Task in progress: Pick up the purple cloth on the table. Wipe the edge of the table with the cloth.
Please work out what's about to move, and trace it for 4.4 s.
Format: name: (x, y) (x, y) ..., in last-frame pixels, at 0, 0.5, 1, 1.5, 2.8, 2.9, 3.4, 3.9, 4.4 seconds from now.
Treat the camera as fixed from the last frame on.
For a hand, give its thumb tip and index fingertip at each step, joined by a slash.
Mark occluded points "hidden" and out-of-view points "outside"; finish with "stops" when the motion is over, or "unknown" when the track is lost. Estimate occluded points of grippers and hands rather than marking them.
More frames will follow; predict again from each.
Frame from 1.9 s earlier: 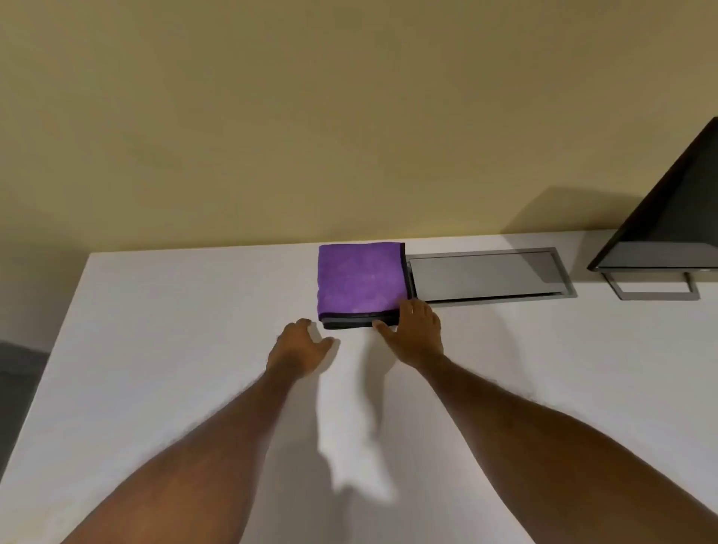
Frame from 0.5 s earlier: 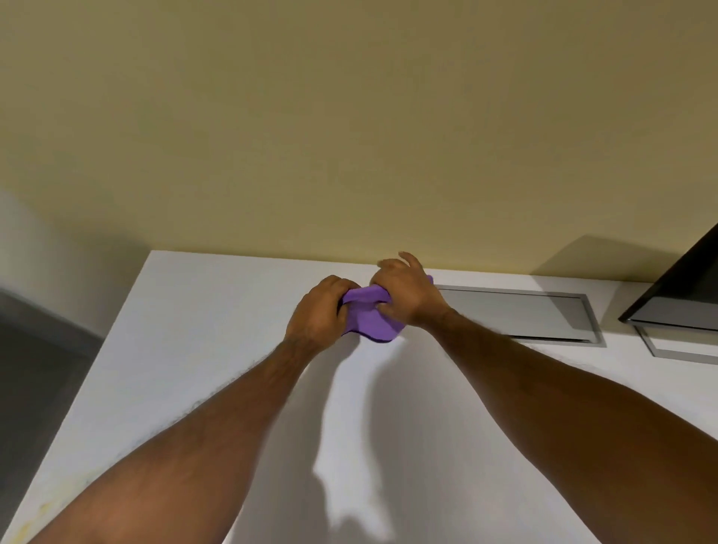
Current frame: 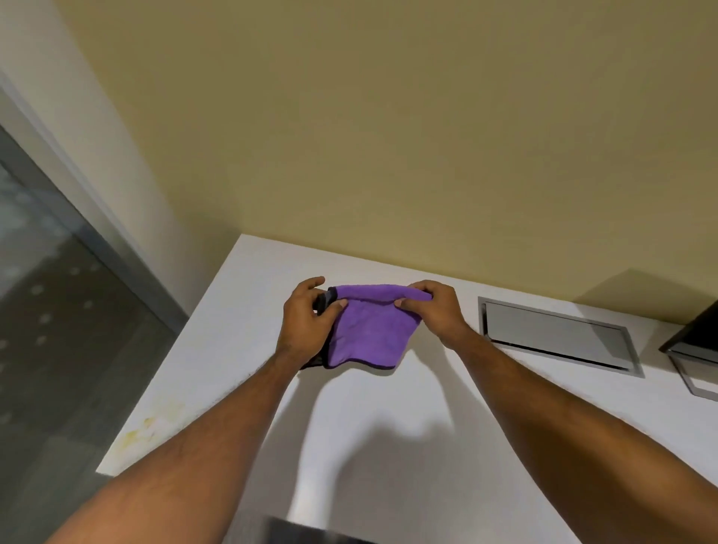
folded purple cloth with black trim: (370, 325) (246, 418) (179, 482) (189, 438) (215, 420) (211, 420) (202, 415) (194, 418) (197, 427)
left hand: (338, 300)/(330, 299) (183, 382)/(192, 386) (115, 487)/(122, 476) (136, 467)/(134, 457) (76, 519)/(62, 494) (72, 523)/(55, 501) (79, 525)/(61, 503) (80, 540)/(59, 515) (77, 541)/(60, 513)
right hand: (393, 304)/(401, 296) (289, 351)/(289, 360) (207, 429)/(221, 401) (199, 389)/(206, 371) (168, 419)/(208, 377) (153, 423)/(201, 372) (161, 408)/(172, 386) (157, 414)/(164, 390) (158, 430)/(165, 407)

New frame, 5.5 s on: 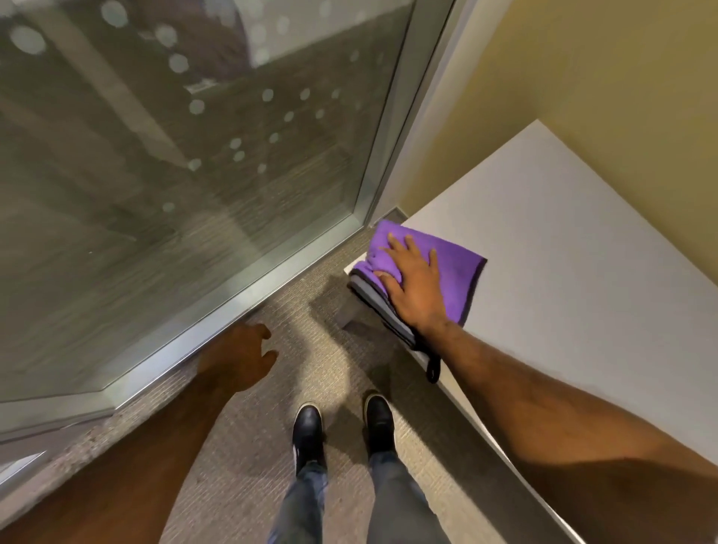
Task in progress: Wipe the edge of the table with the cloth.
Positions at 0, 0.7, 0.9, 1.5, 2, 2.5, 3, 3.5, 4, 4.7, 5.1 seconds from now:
folded purple cloth with black trim: (420, 283) (412, 318) (427, 298) (410, 304) (416, 323) (409, 319) (400, 310) (415, 326) (377, 278) (404, 256) (376, 280)
left hand: (278, 350)/(268, 332) (287, 351)/(277, 332) (290, 355)/(278, 339) (296, 394)/(277, 387) (280, 411)/(264, 395) (278, 401)/(263, 387) (290, 383)/(278, 369) (271, 384)/(261, 369) (274, 383)/(264, 364) (280, 369)/(271, 354) (295, 350)/(285, 335)
right hand: (381, 267)/(384, 245) (382, 320)/(373, 294) (390, 278)/(393, 256) (369, 310)/(356, 286) (393, 349)/(368, 321) (384, 337)/(367, 302) (378, 325)/(355, 293) (395, 333)/(365, 301) (332, 276)/(338, 257) (361, 236)/(378, 244) (333, 299)/(342, 267)

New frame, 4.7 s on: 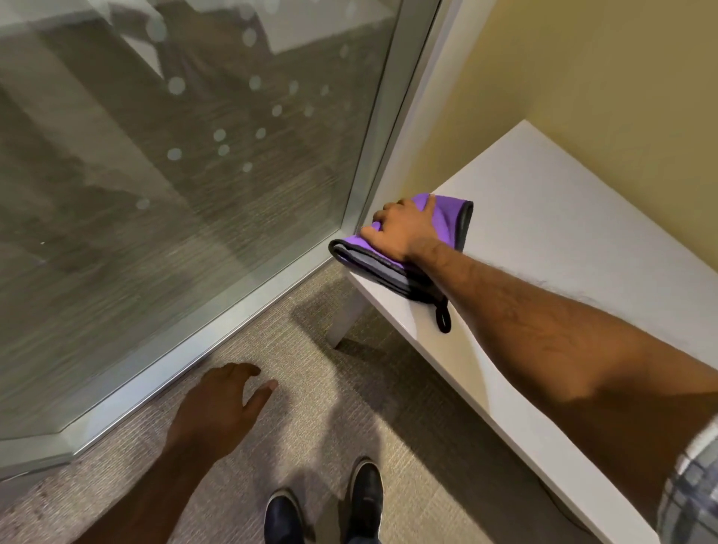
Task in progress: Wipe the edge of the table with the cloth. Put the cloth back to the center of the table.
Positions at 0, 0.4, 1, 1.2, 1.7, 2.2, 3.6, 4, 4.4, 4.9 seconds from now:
folded purple cloth with black trim: (406, 249) (378, 274) (411, 302) (447, 337) (466, 369) (475, 372) outside outside outside outside
left hand: (273, 379)/(261, 366) (290, 356)/(277, 342) (352, 305)/(333, 279) (375, 315)/(357, 287) (435, 333)/(411, 313) (441, 331)/(423, 319) outside outside outside outside
right hand: (360, 228)/(377, 239) (331, 296)/(340, 263) (387, 342)/(371, 322) (422, 375)/(407, 354) (490, 359)/(493, 338) (506, 347)/(517, 315) outside outside outside outside

